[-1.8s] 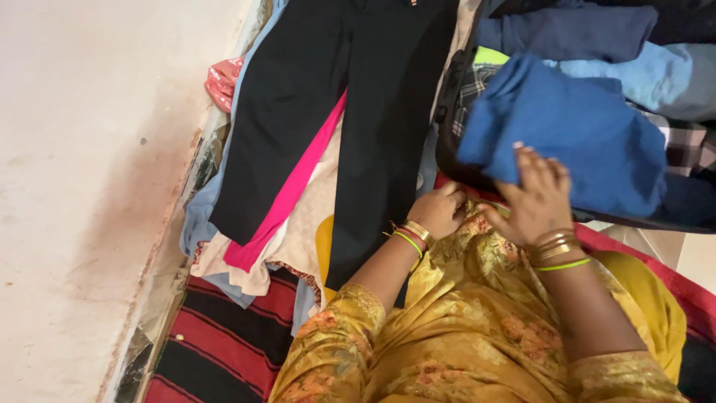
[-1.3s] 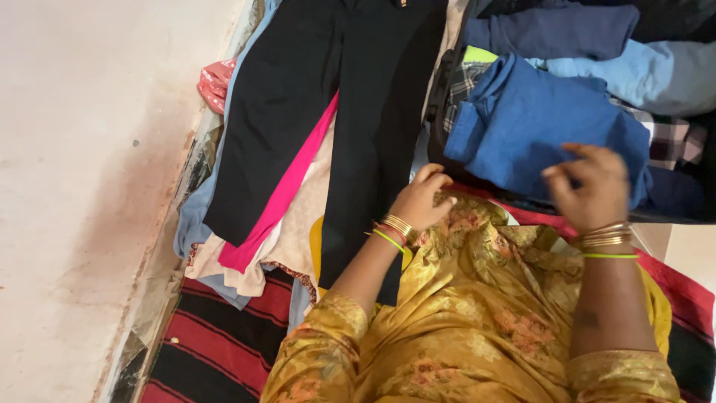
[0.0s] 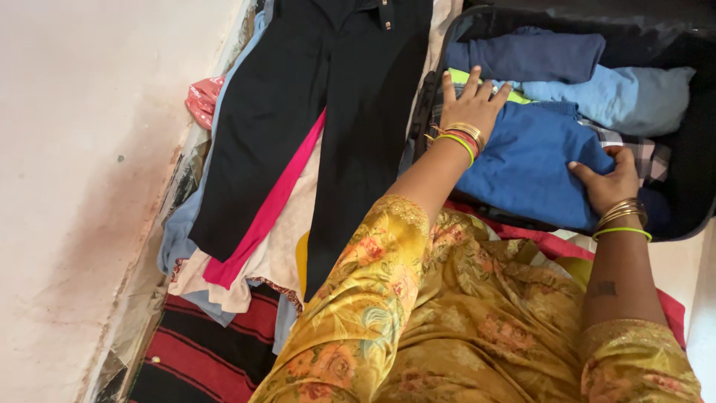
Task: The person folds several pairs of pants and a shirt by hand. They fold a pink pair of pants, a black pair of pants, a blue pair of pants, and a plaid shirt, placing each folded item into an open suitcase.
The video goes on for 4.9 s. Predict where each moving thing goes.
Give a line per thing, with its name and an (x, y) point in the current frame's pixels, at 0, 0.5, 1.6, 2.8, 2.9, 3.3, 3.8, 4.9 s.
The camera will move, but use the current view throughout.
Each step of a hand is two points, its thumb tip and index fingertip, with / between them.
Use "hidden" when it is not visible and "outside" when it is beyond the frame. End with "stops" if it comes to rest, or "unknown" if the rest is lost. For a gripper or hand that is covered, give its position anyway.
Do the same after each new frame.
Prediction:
blue pants: (535, 160) (543, 163) (520, 198) (509, 188) (509, 189) (509, 187) (504, 187) (515, 193)
left hand: (488, 103)/(506, 81) (496, 125)/(493, 123) (436, 268)/(446, 254) (434, 248)/(438, 233) (436, 246)/(440, 232) (437, 243)/(440, 230) (439, 239)/(442, 225) (436, 261)/(441, 243)
right hand: (572, 166)/(605, 154) (592, 163)/(627, 153) (588, 301)/(587, 280) (554, 188)/(582, 168) (558, 190)/(581, 175) (559, 190)/(576, 181) (547, 205)/(563, 197) (480, 292)/(467, 282)

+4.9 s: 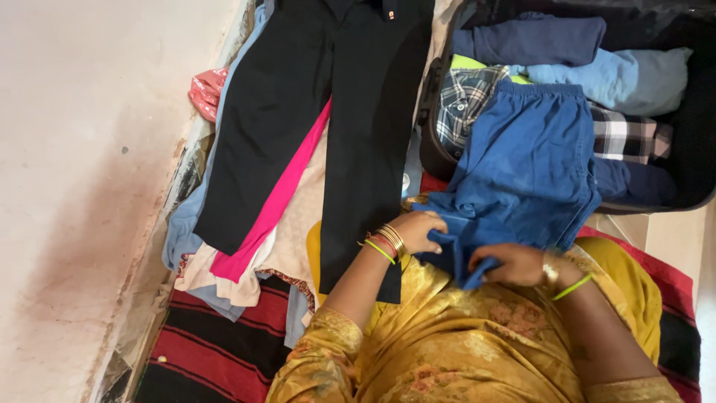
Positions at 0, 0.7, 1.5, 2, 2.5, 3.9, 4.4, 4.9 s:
blue pants: (520, 181) (505, 221) (490, 221) (494, 219) (495, 214) (483, 215) (493, 186) (456, 224)
left hand: (441, 251)/(446, 233) (381, 331)/(384, 313) (428, 274)/(424, 247) (418, 292)/(427, 264) (442, 292)/(449, 256) (248, 205)/(245, 191) (211, 114)/(206, 116) (166, 352)/(188, 336)
right hand: (484, 281)/(472, 271) (520, 379)/(498, 364) (464, 284)/(467, 271) (466, 297)/(461, 282) (482, 280)/(456, 260) (478, 268)/(449, 252) (476, 244)/(461, 208) (493, 253)/(480, 242)

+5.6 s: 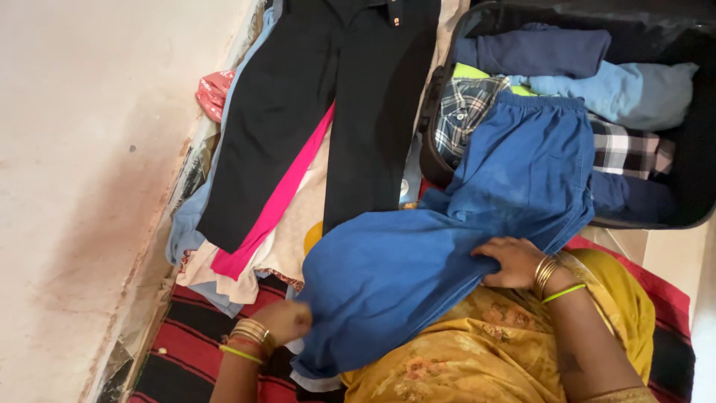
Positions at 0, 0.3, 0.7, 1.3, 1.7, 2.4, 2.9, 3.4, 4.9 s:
blue pants: (464, 233) (467, 229) (474, 227) (473, 227) (469, 229) (418, 254) (416, 262) (438, 241) (306, 172)
left hand: (308, 329)/(307, 325) (377, 289)/(361, 283) (416, 275)/(401, 266) (431, 262)/(424, 251) (442, 258)/(433, 249) (422, 211)/(424, 197) (435, 228)/(435, 218) (415, 209)/(413, 192) (93, 123)/(54, 94)
right hand: (486, 283)/(474, 256) (496, 248)/(488, 237) (572, 197)/(603, 180) (592, 156)/(590, 156) (553, 170)/(564, 156) (434, 242)/(451, 206) (437, 236)/(451, 210) (534, 198)/(531, 190) (586, 115)/(594, 80)

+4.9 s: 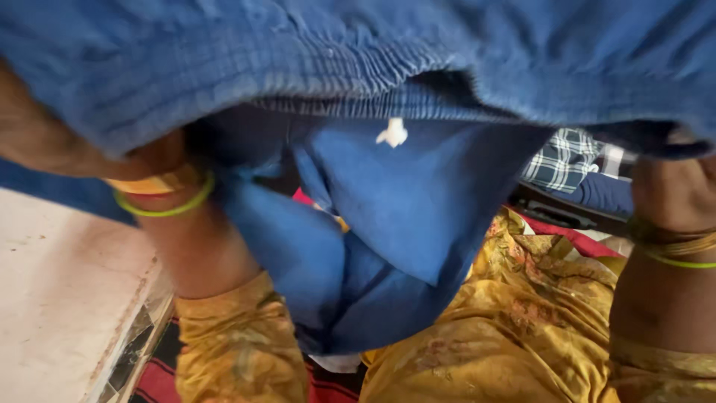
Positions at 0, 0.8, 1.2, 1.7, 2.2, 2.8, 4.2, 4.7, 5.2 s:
blue pants: (364, 151) (363, 270) (358, 252) (400, 43) (393, 76) (389, 84) (395, 107) stops
left hand: (176, 91)/(148, 61) (208, 285)/(236, 255) (190, 124)/(179, 100) outside (360, 217)/(344, 207) (325, 249)/(316, 239) (337, 208)/(312, 189) (310, 189)/(308, 187) (323, 203)/(321, 195)
right hand: (642, 116)/(652, 84) (513, 301)/(516, 295) (563, 195)/(570, 204) outside (469, 277)/(460, 266) (457, 281)/(453, 270) (425, 287)/(418, 279) (426, 294)/(415, 289) (426, 295)/(415, 288)

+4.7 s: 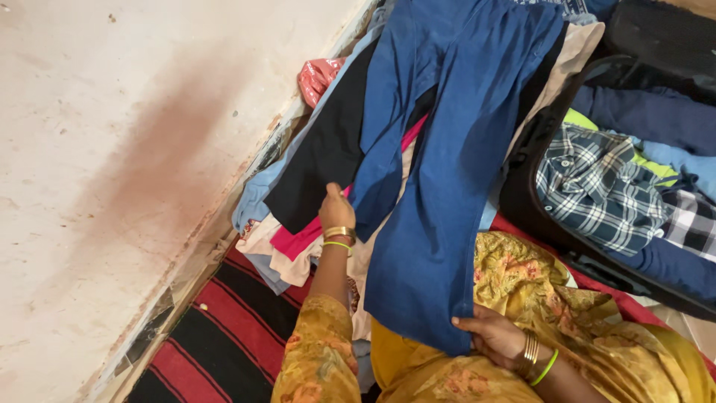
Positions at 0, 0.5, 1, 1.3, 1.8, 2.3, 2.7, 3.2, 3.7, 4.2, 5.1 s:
left hand: (343, 193)/(340, 190) (352, 208)/(351, 200) (365, 173)/(357, 168) (283, 157)/(270, 150) (293, 215)/(281, 199) (284, 203)/(279, 200) (256, 185)/(251, 178) (277, 235)/(278, 233) (255, 210)/(249, 202) (304, 247)/(299, 236) (306, 202)/(271, 195)

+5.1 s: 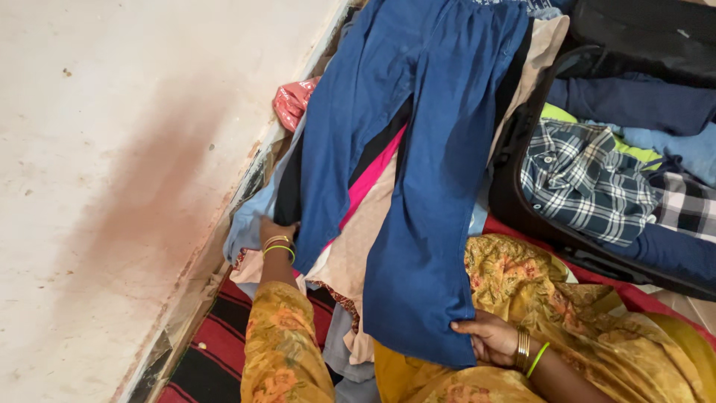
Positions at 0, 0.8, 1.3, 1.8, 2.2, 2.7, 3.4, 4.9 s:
left hand: (299, 220)/(263, 217) (241, 215)/(228, 209) (330, 221)/(329, 206) (289, 197)/(291, 186) (297, 179)/(289, 177) (306, 185)/(302, 182) (314, 210)/(293, 201) (382, 263)/(370, 259)

